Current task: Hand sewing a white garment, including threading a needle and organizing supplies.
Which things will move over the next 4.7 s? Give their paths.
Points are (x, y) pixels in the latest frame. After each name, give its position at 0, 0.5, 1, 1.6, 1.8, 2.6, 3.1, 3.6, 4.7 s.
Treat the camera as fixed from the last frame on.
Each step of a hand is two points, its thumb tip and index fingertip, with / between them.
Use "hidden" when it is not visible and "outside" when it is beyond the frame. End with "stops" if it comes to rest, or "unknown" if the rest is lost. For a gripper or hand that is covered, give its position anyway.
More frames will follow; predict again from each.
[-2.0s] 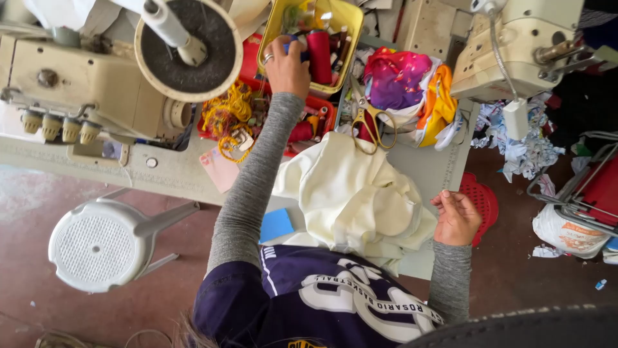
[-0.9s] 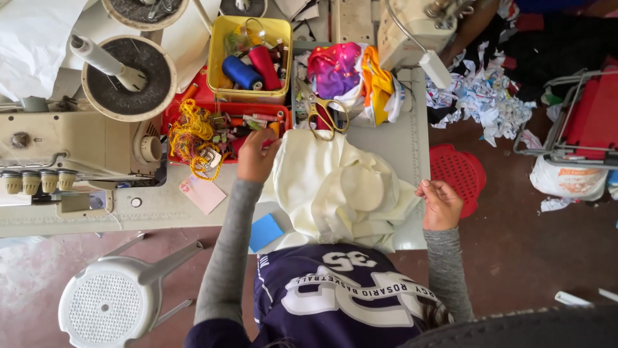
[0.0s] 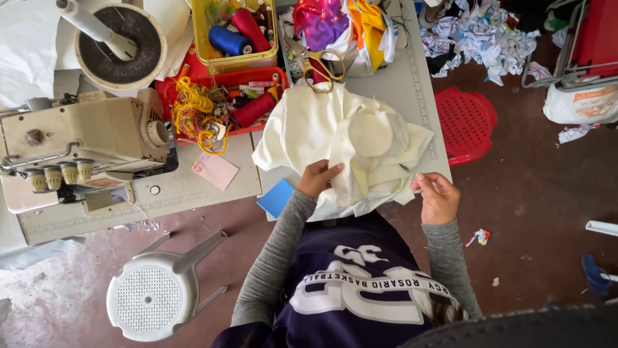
white garment: (340, 150) (342, 147) (347, 148) (347, 146) (345, 146) (338, 144) (338, 143) (336, 141) (336, 136)
left hand: (340, 167)/(339, 167) (385, 181)/(384, 146) (419, 200)/(415, 180) (412, 186)/(405, 181) (401, 183)/(395, 177) (384, 175)/(387, 182) (345, 160)/(344, 161) (257, 115)/(252, 109) (260, 85)/(251, 87)
right hand: (417, 175)/(419, 180) (407, 185)/(409, 186) (424, 181)/(428, 185) (412, 191)/(417, 195) (410, 188)/(415, 193) (393, 187)/(398, 191) (358, 161)/(362, 163) (349, 157)/(355, 158) (359, 108)/(364, 109)

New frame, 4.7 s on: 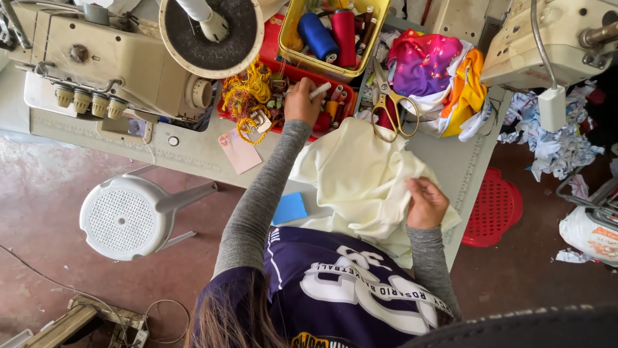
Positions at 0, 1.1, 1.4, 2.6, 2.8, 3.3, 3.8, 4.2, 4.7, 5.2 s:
red thread cone: (323, 121) (323, 121) (323, 121) (323, 121) (323, 121) (323, 121) (323, 121) (323, 121) (323, 121) (321, 82)
tangled yellow cord bundle: (247, 97) (247, 97) (247, 97) (247, 97) (247, 97) (247, 97) (261, 85) (256, 88) (255, 107) (252, 98)
slim white thread spool: (320, 90) (291, 135) (241, 183) (187, 241) (192, 187) (268, 108) (308, 115) (308, 115) (308, 115) hidden
left hand: (323, 94)/(314, 92) (310, 126)/(295, 124) (277, 151)/(231, 177) (132, 221)/(170, 219) (147, 171)/(178, 178) (247, 76)/(255, 100) (280, 108)/(263, 73) (276, 130)/(255, 87) (271, 62)/(273, 62) (313, 96)/(313, 73)
right hand: (408, 179)/(412, 182) (359, 192)/(356, 185) (360, 191)/(358, 185) (323, 200)/(332, 206) (363, 171)/(366, 177) (421, 105)/(424, 116) (417, 107)/(417, 109) (407, 120)/(406, 111) (431, 145)/(428, 142) (425, 160)/(423, 155)

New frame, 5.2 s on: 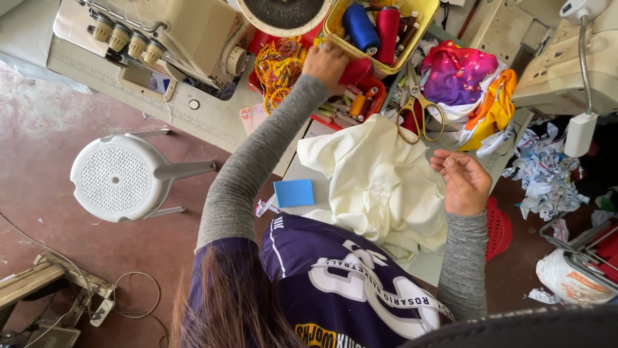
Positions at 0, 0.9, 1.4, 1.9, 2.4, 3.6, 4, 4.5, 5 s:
white garment: (379, 184) (379, 184) (379, 188) (385, 189) (387, 200) stops
red thread cone: (354, 72) (352, 32) stops
gold-handled scissors: (416, 104) (416, 104) (416, 104) (416, 104) (416, 104) (422, 81) (374, 95) (427, 52) (427, 52)
left hand: (341, 85)/(346, 62) (343, 126)/(346, 115) (338, 84)/(338, 80) (351, 131)/(341, 132) (358, 90)/(353, 94) (408, 122)/(411, 102) (330, 119)/(344, 111) (389, 34)/(392, 25) (388, 33)/(378, 3)
right hand: (447, 160)/(445, 156) (392, 160)/(396, 158) (360, 184)/(365, 186) (356, 171)/(361, 176) (382, 216)/(387, 222) (376, 216)/(381, 221) (374, 210)/(379, 215) (371, 210)/(373, 213) (371, 210)/(374, 210)

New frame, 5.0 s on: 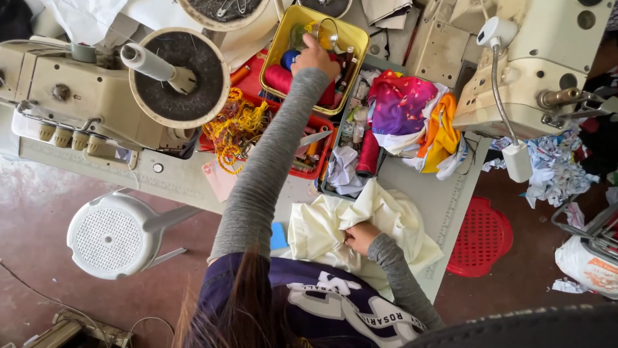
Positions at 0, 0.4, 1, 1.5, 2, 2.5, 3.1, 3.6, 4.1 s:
white garment: (362, 230) (363, 229) (361, 229) (361, 233) (362, 233) (358, 241) (346, 236) stops
red thread cone: (326, 92) (305, 40) (332, 50) (319, 54) stops
multicolored printed cloth: (413, 118) (413, 118) (413, 118) (413, 118) (417, 123) (406, 135) (390, 205) (407, 174) (405, 182)
small white cloth scrap: (344, 169) (344, 169) (344, 169) (344, 169) (344, 169) (344, 169) (344, 169) (349, 182) (342, 146)
magnifying glass: (326, 35) (301, 16) (295, 19) stops
left hand: (326, 70)/(311, 43) (310, 38)/(286, 27) (338, 50)/(321, 25) (329, 106)/(332, 103) (380, 92)/(379, 81) (396, 173)/(398, 155) (381, 234)/(392, 212) (355, 165)/(357, 153) (334, 131)/(349, 129)
right hand: (345, 241)/(349, 241) (346, 241)/(347, 241) (344, 239)/(346, 240) (344, 243)/(345, 238) (349, 250)/(355, 253) (372, 247)/(375, 248) (400, 186)/(404, 188) (395, 189)/(398, 194) (422, 203)/(422, 208)

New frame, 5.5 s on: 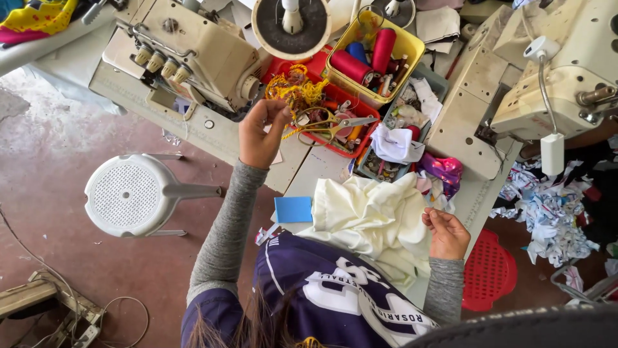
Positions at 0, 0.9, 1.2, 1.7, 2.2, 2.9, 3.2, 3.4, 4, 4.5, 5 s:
tangled yellow cord bundle: (295, 92) (296, 94) (322, 95) (342, 109) (341, 112) (341, 112) (341, 112) (341, 112) (341, 112) (338, 99) (336, 93)
olive thread cone: hidden hidden (273, 90) (273, 90) (273, 90) (307, 88) (293, 89) stops
dark green thread cone: hidden hidden (275, 109) (275, 109) (275, 109) (275, 109) (268, 96) (274, 99) (287, 104) (295, 106) (295, 106)
left hand: (290, 108)/(287, 106) (295, 117)/(299, 93) (337, 104)/(339, 91) (369, 148)/(369, 115) (299, 106)/(307, 85) (299, 90)/(301, 81) (299, 122)/(305, 109) (291, 115)/(311, 101) (303, 98)/(318, 82) (341, 137)/(349, 109) (327, 106)/(333, 91)
right hand: (433, 213)/(435, 216) (428, 222)/(427, 224) (422, 218)/(421, 220) (425, 218)/(424, 222) (424, 215)/(424, 217) (423, 214)/(424, 217) (418, 213)/(417, 214) (418, 214)/(417, 214) (417, 214)/(416, 216) (421, 217)/(420, 218) (421, 212)/(419, 213)

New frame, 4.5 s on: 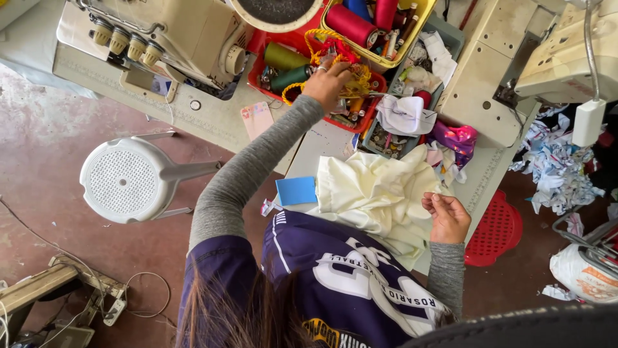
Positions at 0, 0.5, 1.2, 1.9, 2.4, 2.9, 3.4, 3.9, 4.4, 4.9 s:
white garment: (377, 198) (377, 198) (377, 198) (377, 198) (377, 198) (377, 198) (388, 201) (394, 196) (392, 209) (392, 209)
red thread cone: (385, 13) (385, 13) (385, 13) outside (366, 7) outside outside hidden hidden hidden
small white thread spool: hidden hidden hidden hidden hidden (406, 30) (411, 116) (323, 166) (346, 193) (381, 192)
left hand: (344, 111)/(351, 77) (326, 76)/(332, 57) (336, 94)/(336, 67) (400, 25)/outside (390, 16)/outside (397, 44)/(394, 35) (412, 142)/(408, 109) (331, 185)/(319, 164) (348, 211)/(344, 192) (393, 215)/(383, 192)
right hand: (434, 196)/(433, 197) (434, 191)/(433, 191) (436, 186)/(436, 190) (412, 174)/(411, 174) (415, 168)/(415, 169) (421, 179)/(425, 184) (402, 192)/(408, 197) (340, 184)/(344, 185) (353, 188)/(352, 179) (390, 179)/(391, 176)

